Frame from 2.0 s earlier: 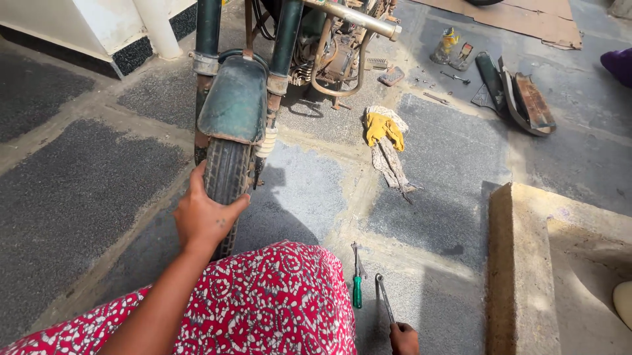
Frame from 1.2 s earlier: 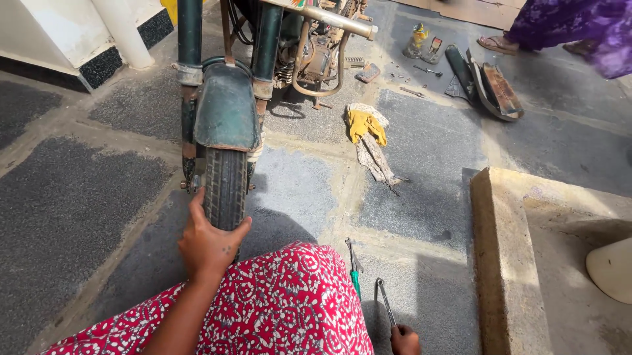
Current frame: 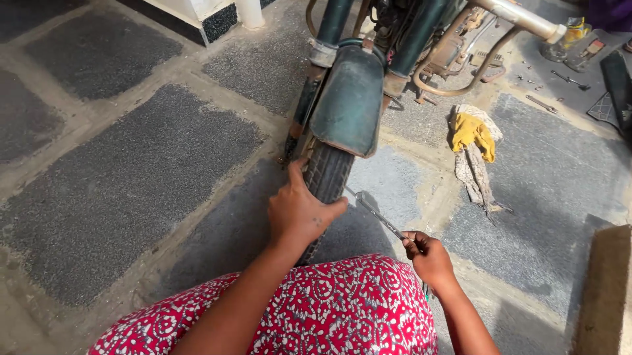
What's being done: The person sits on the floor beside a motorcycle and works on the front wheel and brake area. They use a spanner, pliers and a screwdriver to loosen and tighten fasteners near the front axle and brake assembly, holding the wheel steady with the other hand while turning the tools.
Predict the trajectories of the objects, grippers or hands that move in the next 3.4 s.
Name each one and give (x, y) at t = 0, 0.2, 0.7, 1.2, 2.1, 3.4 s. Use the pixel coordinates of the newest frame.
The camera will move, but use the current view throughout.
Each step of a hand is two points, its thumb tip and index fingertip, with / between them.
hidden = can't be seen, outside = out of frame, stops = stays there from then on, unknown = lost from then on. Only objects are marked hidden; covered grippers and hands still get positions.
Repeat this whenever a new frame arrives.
silver ring spanner: (383, 219) (385, 216) (453, 204) (378, 230) (370, 210) (239, 180)
motorcycle front wheel with green mudguard: (329, 168) (320, 169) (313, 160) (319, 181) (322, 192) (324, 166)
left hand: (343, 199)/(299, 161) (340, 207)/(299, 168) (337, 218)/(298, 178) (348, 218)/(306, 172) (298, 242)/(307, 246) (228, 202)/(239, 201)
right hand: (405, 243)/(404, 240) (409, 236)/(402, 231) (453, 253)/(446, 244) (358, 231)/(352, 228) (360, 216)/(352, 208) (553, 234)/(544, 231)

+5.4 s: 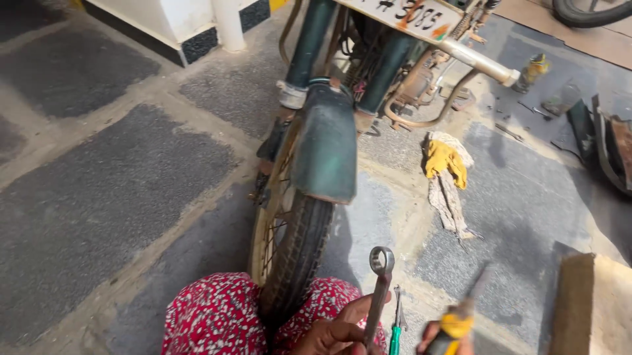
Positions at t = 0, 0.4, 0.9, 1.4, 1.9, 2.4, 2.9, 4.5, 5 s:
silver ring spanner: (376, 308) (299, 290) (370, 269) (419, 254) (399, 252) (393, 254) (388, 256) hidden hidden
yellow and black pliers: (457, 318) (386, 326) (282, 338) (170, 274) (221, 236) (226, 234) (234, 234) stops
left hand: (360, 343)/(375, 345) (290, 341)/(308, 329) (280, 331)/(281, 296) (175, 280)/(172, 258) (219, 253)/(217, 245) (220, 258)/(224, 247) (228, 260)/(234, 245) (243, 248)/(245, 252) (243, 252)/(241, 254)

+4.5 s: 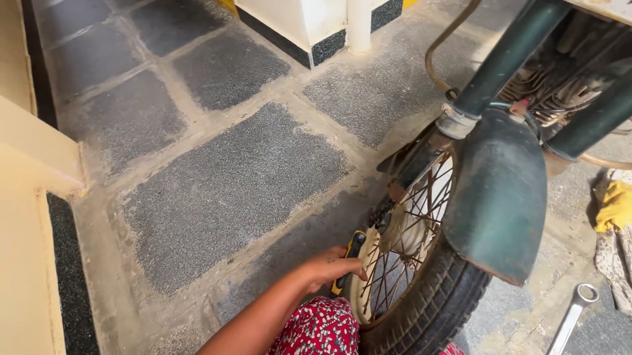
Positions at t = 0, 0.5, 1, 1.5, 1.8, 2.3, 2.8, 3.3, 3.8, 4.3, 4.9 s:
silver ring spanner: hidden hidden hidden (530, 334) (469, 326) (466, 314) (470, 310) (461, 309) (489, 323) (527, 312) (517, 349)
left hand: (362, 270)/(360, 272) (360, 272)/(353, 271) (360, 274)/(356, 269) (358, 272)/(356, 262) (355, 268)/(349, 257) (356, 268)/(354, 262) (356, 269)/(352, 263) stops

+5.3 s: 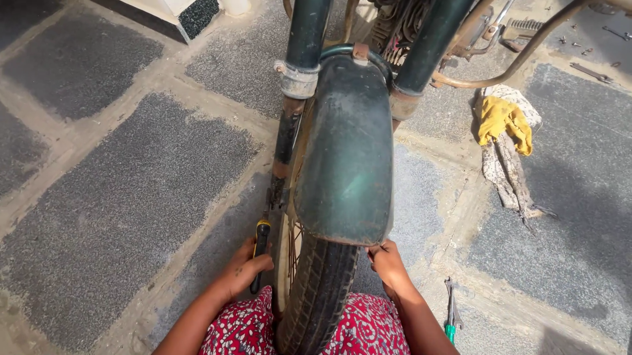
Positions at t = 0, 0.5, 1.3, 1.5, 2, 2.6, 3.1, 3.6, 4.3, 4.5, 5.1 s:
silver ring spanner: hidden hidden hidden hidden (432, 221) (407, 205) (416, 188) (426, 209) (403, 233) (397, 240) (392, 227)
right hand: (371, 249)/(368, 252) (356, 256)/(353, 248) (351, 240)/(355, 224) (376, 223)/(375, 217) (433, 222)/(435, 214) (394, 211)/(394, 202) (399, 193)/(403, 190) (424, 204)/(435, 204) (387, 219)/(390, 221) (377, 223)/(375, 226) (371, 213)/(368, 216)

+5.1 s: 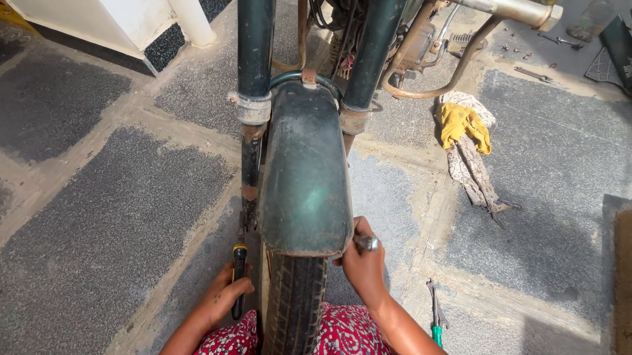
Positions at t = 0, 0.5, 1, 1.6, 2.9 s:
silver ring spanner: (362, 241) (365, 277) (419, 284) (567, 254) (406, 272)
right hand: (341, 228)/(338, 232) (353, 262)/(348, 259) (438, 261)/(416, 280) (595, 287)/(560, 271) (400, 274)/(399, 264)

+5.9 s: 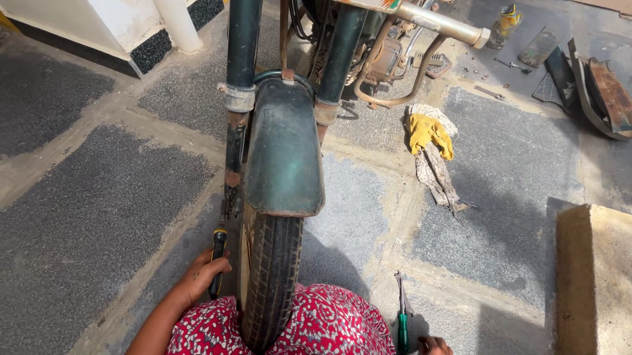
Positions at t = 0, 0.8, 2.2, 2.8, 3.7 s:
motorcycle front wheel with green mudguard: (274, 227) (269, 227) (242, 241) (248, 243) (268, 238)
left hand: (227, 262)/(230, 258) (219, 276)/(227, 273) (233, 261)/(237, 266) (238, 251)/(240, 257) (229, 264)/(230, 264)
right hand: (419, 348)/(418, 341) (305, 253)/(299, 250) (231, 277)/(262, 253) (206, 339)/(268, 279) (263, 291)/(300, 247)

